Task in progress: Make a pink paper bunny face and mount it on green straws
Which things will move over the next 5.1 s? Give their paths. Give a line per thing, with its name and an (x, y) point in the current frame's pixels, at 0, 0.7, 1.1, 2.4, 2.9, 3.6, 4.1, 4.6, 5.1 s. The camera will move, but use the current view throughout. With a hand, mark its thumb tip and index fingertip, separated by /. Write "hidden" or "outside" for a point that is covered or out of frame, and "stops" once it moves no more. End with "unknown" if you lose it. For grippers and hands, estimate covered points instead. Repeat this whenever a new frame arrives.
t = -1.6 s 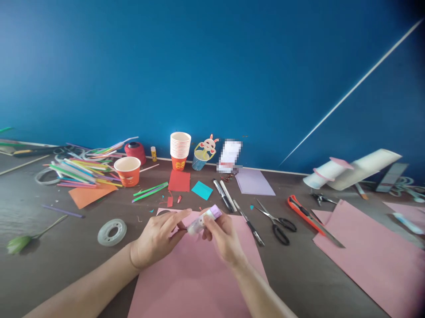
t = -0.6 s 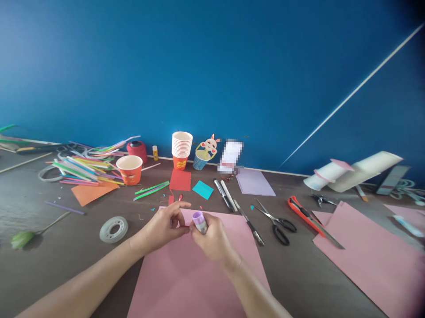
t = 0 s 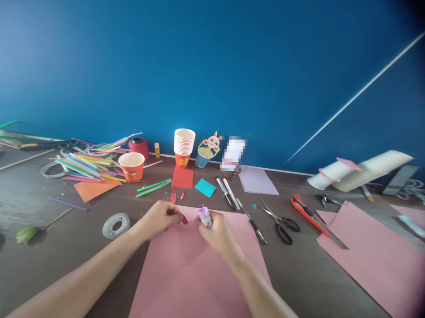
purple and white glue stick: (206, 217) (201, 226) (200, 227) (191, 237) (192, 238) (192, 236) (193, 235) (192, 238) (202, 227)
left hand: (182, 217)/(183, 222) (178, 218)/(178, 224) (178, 218)/(178, 224) (176, 220)/(175, 224) (174, 221)/(177, 218) (169, 239)/(176, 239) (161, 243)/(179, 235) (163, 244)/(180, 237) (176, 191)/(179, 190)
right hand: (199, 221)/(197, 225) (204, 233)/(202, 236) (204, 233)/(202, 235) (199, 241)/(189, 234) (200, 239)/(188, 230) (202, 241)/(188, 232) (199, 242)/(185, 229) (200, 244)/(186, 232) (205, 234)/(195, 228)

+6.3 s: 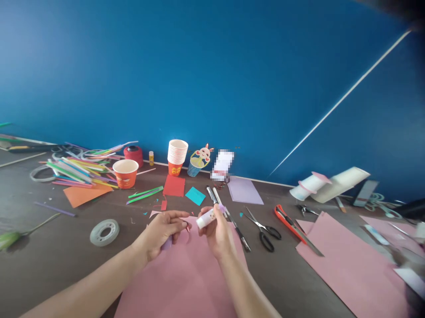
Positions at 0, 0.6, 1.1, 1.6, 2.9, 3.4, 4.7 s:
purple and white glue stick: (209, 217) (196, 231) (195, 229) (199, 228) (175, 244) (170, 247) (193, 240)
purple glue stick cap: (167, 243) (166, 241) (165, 241) (164, 240) (160, 223) (160, 226) (172, 226)
red paper bunny ear: (187, 227) (183, 220) (182, 219) (183, 218) (169, 200) (170, 204) (172, 203)
left hand: (188, 223)/(188, 217) (183, 216)/(180, 219) (183, 216)/(179, 220) (182, 215)/(178, 219) (166, 201)/(168, 199) (168, 205)/(171, 201) (169, 205)/(171, 202)
right hand: (216, 205)/(204, 210) (191, 233)/(190, 225) (191, 230)/(189, 223) (195, 229)/(194, 221) (173, 251)/(168, 238) (174, 254)/(161, 248) (180, 252)/(179, 236)

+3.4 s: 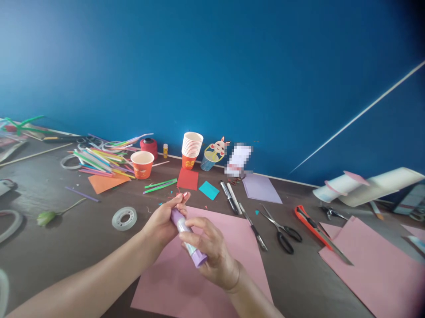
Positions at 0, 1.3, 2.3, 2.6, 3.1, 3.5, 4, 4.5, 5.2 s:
purple and white glue stick: (189, 238) (209, 236) (233, 198) (223, 199) (220, 197) stops
purple glue stick cap: (177, 217) (190, 219) (227, 190) hidden hidden hidden hidden hidden hidden
red paper bunny ear: (185, 196) (187, 196) (196, 188) (199, 202) (199, 210) (195, 212) (193, 215) (192, 217) (192, 218)
left hand: (184, 197)/(187, 194) (184, 197)/(187, 194) (193, 187)/(190, 189) (197, 198)/(197, 197) (196, 209)/(196, 208) (193, 212)/(194, 213) (190, 210)/(194, 207) stops
right hand: (191, 245)/(179, 239) (198, 245)/(198, 228) (223, 201)/(227, 190) (213, 207)/(216, 196) (204, 210)/(200, 214) (202, 214)/(199, 217) (199, 217)/(195, 221) (198, 220)/(195, 222) (200, 223)/(195, 224)

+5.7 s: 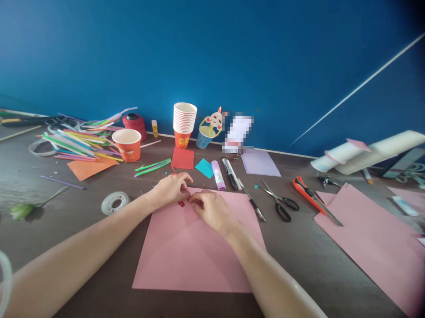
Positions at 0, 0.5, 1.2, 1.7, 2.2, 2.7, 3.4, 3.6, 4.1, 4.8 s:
red paper bunny ear: (181, 203) (181, 203) (181, 203) (181, 203) (182, 195) (183, 188) (199, 173) (195, 173) (195, 174) (199, 177)
red paper bunny ear: (189, 199) (188, 196) (188, 197) (188, 197) (177, 202) (198, 191) (209, 174) (206, 173) (205, 173) (209, 179)
round pink paper bunny face: (191, 210) (191, 210) (191, 210) (191, 210) (177, 220) (188, 204) (204, 187) (201, 186) (202, 186) (205, 191)
left hand: (186, 193)/(191, 185) (187, 185)/(190, 179) (183, 173)/(186, 170) (179, 237)/(182, 215) (173, 224)/(178, 211) (184, 208)/(183, 197) (198, 184)/(200, 180) (195, 183)/(195, 185) (194, 183)/(193, 188) (198, 188)/(197, 192)
right hand: (196, 203)/(189, 202) (197, 205)/(189, 206) (205, 195)/(199, 190) (206, 201)/(203, 195) (188, 220)/(184, 205) (209, 221)/(211, 223) (213, 192)/(214, 194) (211, 189)/(213, 193) (208, 188)/(207, 189) (212, 181)/(208, 185)

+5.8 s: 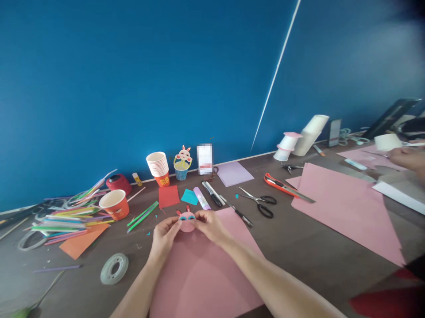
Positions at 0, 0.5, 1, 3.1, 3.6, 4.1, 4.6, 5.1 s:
red paper bunny ear: (179, 213) (178, 210) (177, 210) (180, 223) stops
red paper bunny ear: (188, 208) (187, 205) (186, 205) (187, 218) stops
orange paper cup: (115, 204) (115, 204) (115, 204) (115, 204) (115, 204) (117, 199) (192, 258) (157, 238)
right hand: (191, 220)/(192, 225) (192, 221)/(192, 226) (193, 220)/(193, 224) (200, 218)/(199, 224) (136, 201)/(131, 188) (115, 209)/(117, 177) (187, 291)/(199, 215) (222, 205)/(221, 202)

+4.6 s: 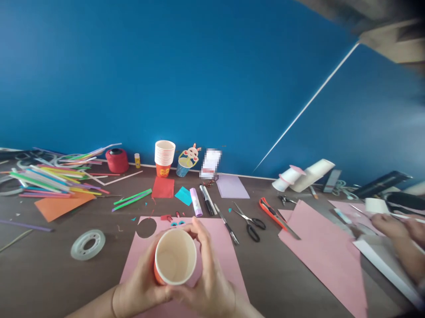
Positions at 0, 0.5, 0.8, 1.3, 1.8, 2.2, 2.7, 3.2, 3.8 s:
orange paper cup: (176, 258) (143, 226) (176, 258) (177, 271) (172, 258) (174, 248) (177, 249) (173, 242) (170, 248)
bunch of green straws: (132, 200) (132, 200) (132, 200) (132, 200) (134, 195) (194, 224) (179, 239) (173, 230) (172, 229)
left hand: (178, 287)/(171, 232) (139, 228)/(144, 215) (173, 283)/(172, 234) outside/(175, 249) (166, 304)/(169, 236) (175, 275)/(172, 225) (176, 275)/(178, 228) (172, 259)/(168, 216) (169, 258)/(166, 221)
right hand: (169, 293)/(200, 217) (219, 214)/(217, 211) (212, 205)/(209, 206) (153, 196)/(147, 192) (152, 193)/(150, 191) (210, 216)/(207, 216) (186, 234)/(182, 235) (179, 224)/(174, 222) (175, 223)/(171, 219)

